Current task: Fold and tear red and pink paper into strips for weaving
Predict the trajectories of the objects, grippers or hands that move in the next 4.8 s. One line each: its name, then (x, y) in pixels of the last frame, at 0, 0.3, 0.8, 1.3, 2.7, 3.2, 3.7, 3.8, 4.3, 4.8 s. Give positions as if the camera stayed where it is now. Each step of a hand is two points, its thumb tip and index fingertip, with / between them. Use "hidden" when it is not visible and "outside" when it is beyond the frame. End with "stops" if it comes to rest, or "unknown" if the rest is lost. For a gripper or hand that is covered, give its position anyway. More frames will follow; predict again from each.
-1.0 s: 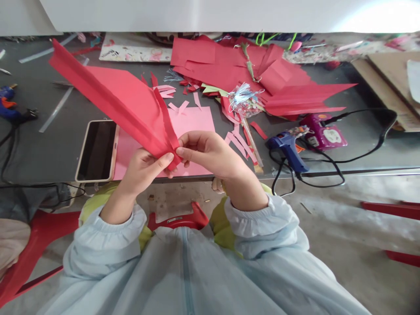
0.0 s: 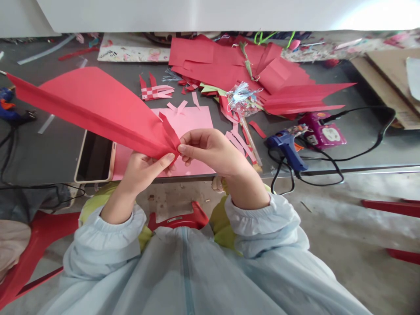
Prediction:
red paper sheet: (98, 107) (100, 113) (111, 122) (114, 175) outside outside outside outside outside hidden
long red paper strip: (169, 131) (171, 130) (177, 119) (192, 134) stops
left hand: (176, 155)/(172, 161) (175, 154)/(172, 161) (169, 147)/(166, 153) (160, 199)/(154, 203) outside outside outside outside outside unknown
right hand: (171, 153)/(180, 151) (175, 149)/(180, 150) (192, 133)/(196, 138) (219, 157)/(222, 167) outside outside outside outside unknown

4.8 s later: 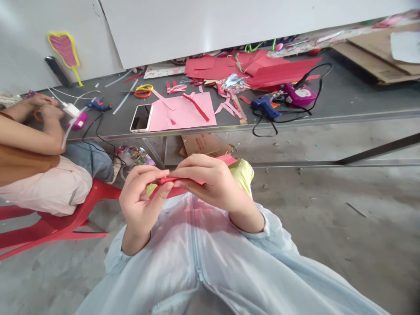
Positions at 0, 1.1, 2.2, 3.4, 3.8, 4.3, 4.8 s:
red paper sheet: (180, 182) (177, 180) (176, 189) (179, 192) (184, 183) (181, 188) (182, 189)
left hand: (169, 182)/(167, 174) (149, 175)/(148, 179) (162, 181)/(166, 184) (175, 178)/(177, 181) (167, 177)/(169, 180) (175, 181)/(175, 180) (176, 181)/(177, 181)
right hand: (175, 183)/(167, 181) (178, 180)/(176, 174) (183, 182)/(181, 177) (183, 179)/(184, 182) (196, 174)/(193, 169) (190, 180)/(189, 178) (188, 179)/(188, 183)

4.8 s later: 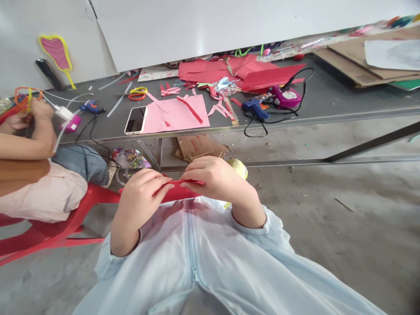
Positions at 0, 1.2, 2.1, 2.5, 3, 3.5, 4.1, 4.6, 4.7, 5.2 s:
red paper sheet: (177, 191) (182, 190) (181, 188) (183, 188) (183, 189) (181, 182) (188, 169) (189, 180) (190, 179) (183, 172)
left hand: (171, 183)/(172, 183) (177, 185)/(176, 183) (177, 185)/(177, 189) (176, 184)/(177, 187) (178, 183)/(180, 186) (144, 164)/(154, 161) (132, 163)/(132, 156) (133, 157)/(152, 166) (129, 157)/(151, 170) (151, 164)/(148, 158)
right hand: (182, 181)/(183, 185) (186, 182)/(181, 176) (185, 179)/(184, 183) (191, 174)/(192, 179) (182, 178)/(183, 176) (195, 163)/(193, 169) (219, 147)/(217, 152) (226, 143)/(224, 145) (227, 142)/(225, 144) (220, 146)/(216, 145)

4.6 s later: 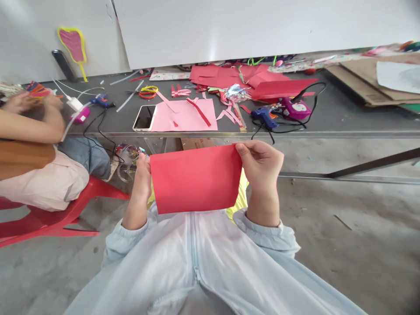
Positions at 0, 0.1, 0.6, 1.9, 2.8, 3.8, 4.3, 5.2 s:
red paper sheet: (196, 179) (196, 178) (190, 171) (192, 174) (185, 190) (181, 188) (181, 194) (181, 194)
left hand: (142, 151)/(159, 163) (139, 151)/(158, 166) (160, 160)/(157, 154) (156, 163)/(150, 153) (177, 173)/(182, 173) (175, 159)/(177, 162) (175, 163)/(177, 170) (176, 166)/(176, 173)
right hand: (236, 146)/(233, 148) (237, 145)/(234, 147) (230, 148)/(225, 148) (230, 157)/(234, 146) (188, 170)/(182, 165) (181, 157)/(181, 155) (178, 165)/(182, 164) (181, 168)/(182, 165)

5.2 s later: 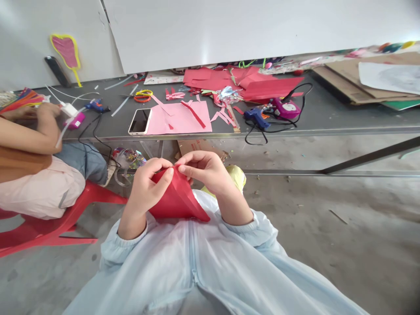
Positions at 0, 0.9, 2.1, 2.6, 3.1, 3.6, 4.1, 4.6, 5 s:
red paper sheet: (177, 197) (176, 195) (174, 195) (175, 195) (174, 194) (173, 187) (190, 166) (195, 182) (194, 172)
left hand: (171, 169)/(172, 176) (170, 167)/(171, 175) (172, 170)/(171, 173) (171, 168)/(169, 173) (171, 168)/(168, 173) (162, 163)/(160, 156) (176, 164)/(176, 158) (181, 160)/(180, 166) (178, 152)/(181, 158)
right hand: (175, 171)/(177, 168) (173, 174)/(177, 170) (174, 173)/(178, 169) (174, 175)/(178, 171) (175, 173)/(179, 171) (178, 168)/(182, 168) (196, 147)/(199, 149) (178, 162)/(183, 165) (180, 150)/(183, 156)

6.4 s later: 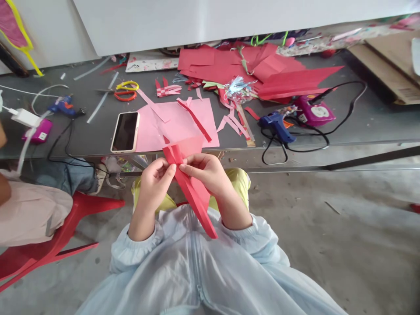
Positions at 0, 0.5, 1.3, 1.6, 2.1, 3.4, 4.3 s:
red paper sheet: (192, 184) (182, 186) (190, 190) (192, 196) (181, 198) (200, 199) (172, 149)
left hand: (179, 164)/(173, 173) (166, 169)/(162, 178) (170, 166)/(171, 170) (170, 173)/(170, 175) (167, 188)/(165, 192) (190, 189)/(184, 196) (157, 122)/(155, 135)
right hand: (176, 168)/(180, 169) (164, 168)/(169, 170) (166, 165)/(171, 169) (166, 173)/(170, 175) (166, 188)/(170, 186) (188, 187)/(191, 189) (155, 126)/(161, 127)

